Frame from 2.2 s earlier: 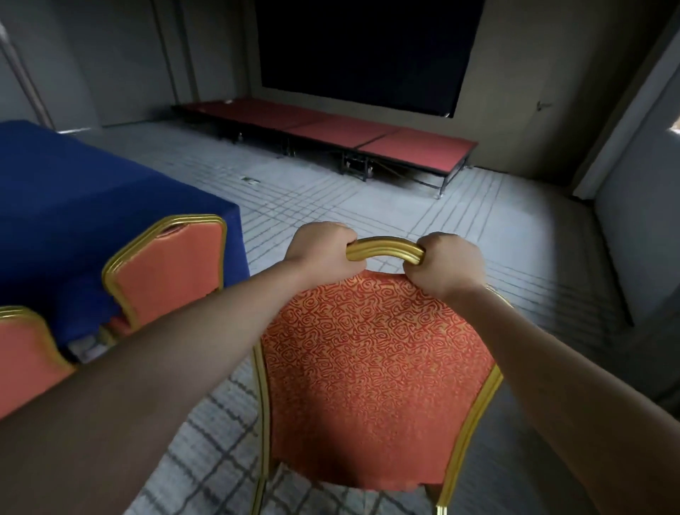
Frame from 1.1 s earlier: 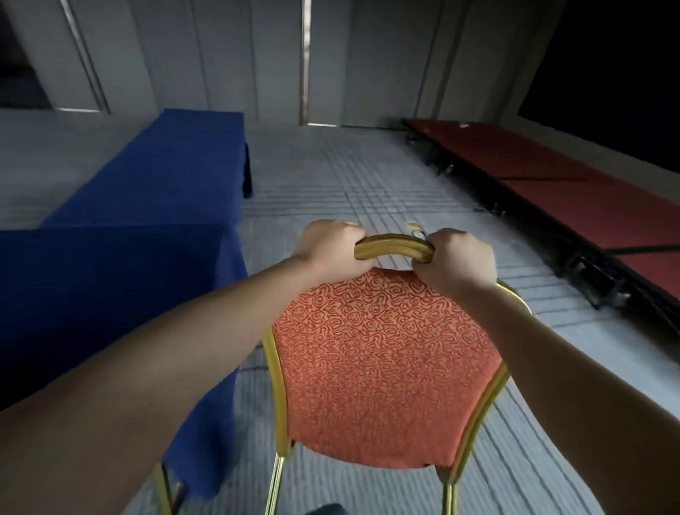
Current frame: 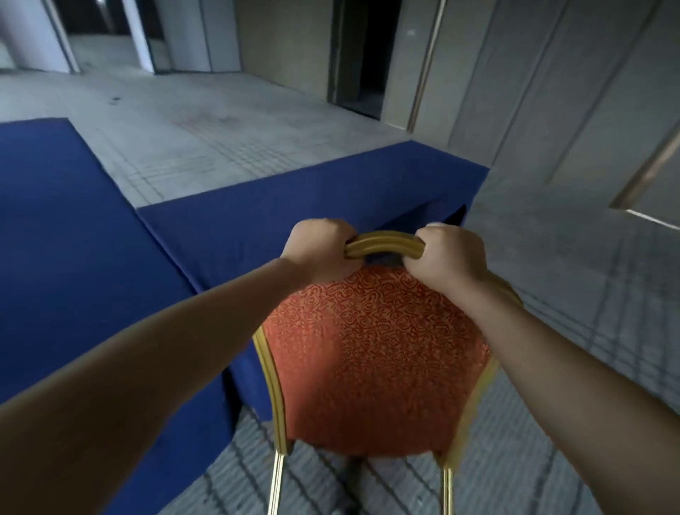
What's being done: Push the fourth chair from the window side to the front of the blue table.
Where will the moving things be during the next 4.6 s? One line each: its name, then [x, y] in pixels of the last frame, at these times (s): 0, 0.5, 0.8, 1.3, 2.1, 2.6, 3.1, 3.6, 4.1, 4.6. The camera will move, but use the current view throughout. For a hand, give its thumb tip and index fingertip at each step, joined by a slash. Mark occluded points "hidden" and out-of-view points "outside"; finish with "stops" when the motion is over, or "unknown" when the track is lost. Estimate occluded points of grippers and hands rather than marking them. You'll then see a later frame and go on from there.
orange chair with gold frame: [374, 359] [336, 287] [331, 286] [342, 291] [332, 283] [320, 269] [310, 257] [321, 287] [335, 316] [332, 317]
left hand: [360, 252]/[347, 254] [337, 192]/[327, 195] [343, 207]/[330, 212] [369, 213]/[354, 214] [356, 206]/[336, 202] [341, 195]/[324, 191] [332, 196]/[316, 190] [348, 229]/[332, 228] [364, 267]/[356, 264] [354, 277]/[349, 266]
right hand: [409, 249]/[422, 261] [364, 186]/[381, 187] [358, 194]/[373, 193] [375, 204]/[390, 203] [352, 192]/[364, 190] [340, 183]/[352, 179] [332, 186]/[342, 181] [351, 221]/[359, 217] [374, 259]/[382, 254] [376, 263]/[379, 260]

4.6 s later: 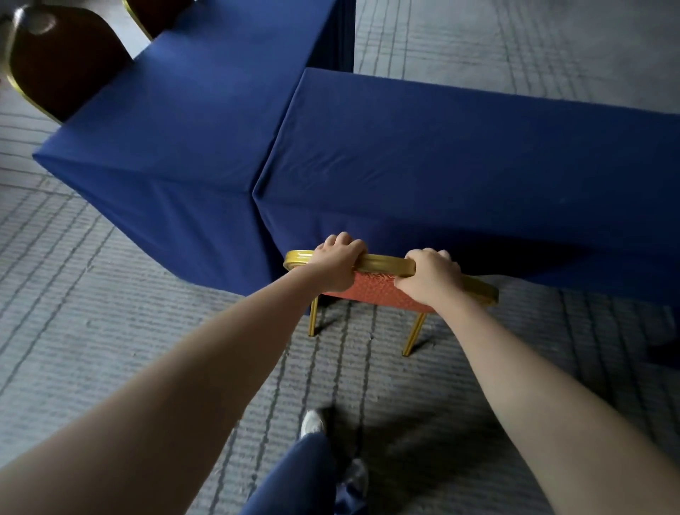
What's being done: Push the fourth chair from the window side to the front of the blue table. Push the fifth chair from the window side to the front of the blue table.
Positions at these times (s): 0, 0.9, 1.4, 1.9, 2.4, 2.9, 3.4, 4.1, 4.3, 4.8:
left hand: [349, 267]/[364, 250] [328, 256]/[350, 236] [184, 228]/[186, 216] outside outside outside outside outside outside outside
right hand: [396, 275]/[405, 275] [365, 250]/[360, 236] [231, 216]/[228, 212] outside outside outside outside outside outside outside

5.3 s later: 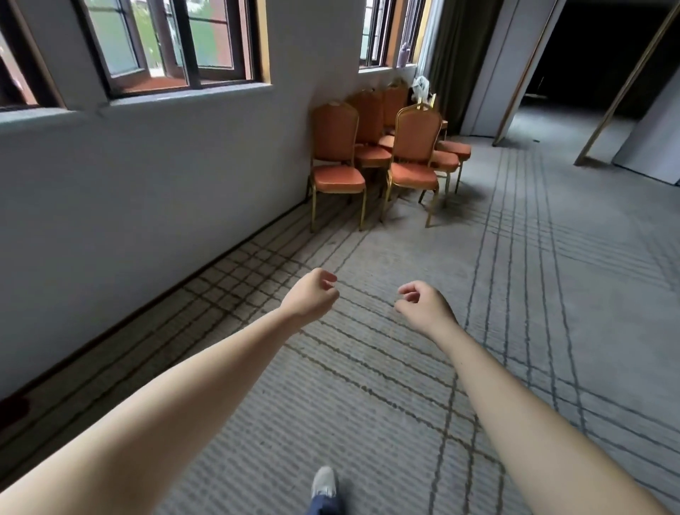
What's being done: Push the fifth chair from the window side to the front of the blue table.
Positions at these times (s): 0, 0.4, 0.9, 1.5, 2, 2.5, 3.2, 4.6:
left hand: [332, 292]/[335, 282] [378, 201]/[379, 198] [392, 149]/[392, 148] [389, 122]/[388, 123] [376, 110]/[374, 110] [352, 114]/[348, 115] [337, 107]/[333, 109] [353, 85]/[353, 92]
right hand: [395, 305]/[397, 295] [418, 210]/[419, 206] [414, 148]/[414, 145] [407, 121]/[406, 120] [387, 107]/[385, 107] [359, 108]/[355, 108] [332, 96]/[327, 95] [346, 84]/[345, 85]

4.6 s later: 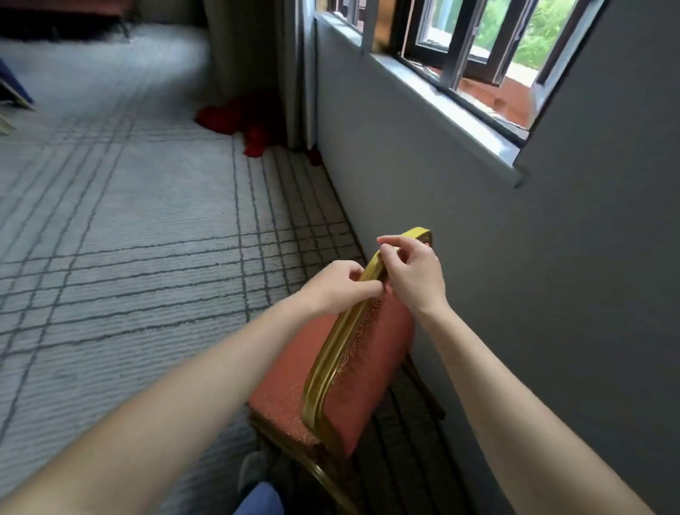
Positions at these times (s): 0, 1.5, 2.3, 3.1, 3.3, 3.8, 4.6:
orange chair with gold frame: [351, 366] [314, 320] [281, 318] [281, 323] [281, 324] [263, 307] [141, 168]
left hand: [385, 290]/[367, 294] [267, 218]/[251, 224] [245, 209]/[224, 220] [249, 214]/[230, 233] [244, 214]/[226, 233] [194, 188]/[172, 205] [64, 30]/[45, 41]
right hand: [386, 247]/[375, 242] [279, 212]/[274, 183] [271, 193]/[270, 188] [273, 200]/[282, 195] [270, 196]/[280, 193] [216, 175]/[228, 173] [92, 30]/[104, 31]

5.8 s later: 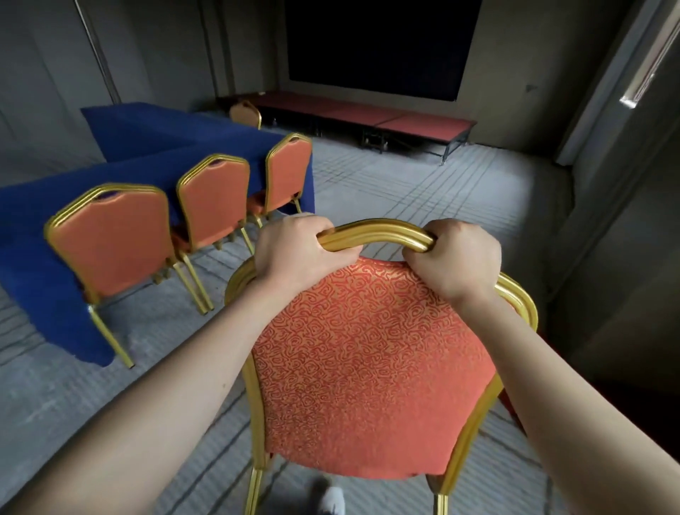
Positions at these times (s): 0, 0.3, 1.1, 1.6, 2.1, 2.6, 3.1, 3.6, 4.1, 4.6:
orange chair with gold frame: [372, 366] [412, 214] [430, 125] [415, 104] [384, 94] [350, 84] [313, 78] [277, 74] [244, 74] [216, 76]
left hand: [360, 244]/[327, 251] [411, 150]/[390, 154] [426, 95]/[417, 98] [408, 83]/[402, 85] [378, 76]/[373, 78] [341, 69]/[336, 73] [304, 64]/[301, 67] [267, 63]/[267, 64] [234, 65]/[234, 67] [206, 67]/[208, 69]
right hand: [411, 246]/[428, 254] [439, 154]/[449, 160] [438, 97]/[443, 100] [416, 84]/[419, 85] [384, 78]/[387, 79] [344, 71]/[346, 71] [305, 65]/[307, 65] [266, 63]/[269, 63] [231, 63]/[234, 64] [200, 67]/[202, 68]

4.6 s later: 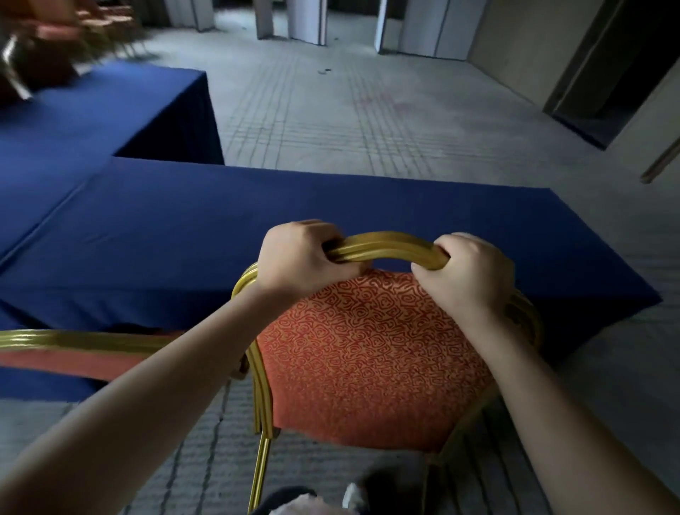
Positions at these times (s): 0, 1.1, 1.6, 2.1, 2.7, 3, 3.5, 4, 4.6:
orange chair with gold frame: [370, 359] [354, 232] [349, 244] [364, 250] [376, 301] [384, 365] [376, 467] [368, 492] [374, 468]
left hand: [366, 257]/[337, 259] [343, 176]/[325, 178] [337, 187]/[319, 190] [357, 196]/[339, 196] [366, 247]/[339, 245] [372, 325]/[342, 309] [369, 491]/[339, 444] [342, 488]/[343, 446] [329, 494]/[339, 432]
right hand: [425, 256]/[443, 275] [377, 177]/[389, 182] [370, 189]/[384, 193] [390, 197]/[404, 204] [396, 243]/[417, 252] [396, 305]/[423, 316] [397, 465]/[415, 457] [399, 485]/[405, 459] [390, 486]/[395, 476]

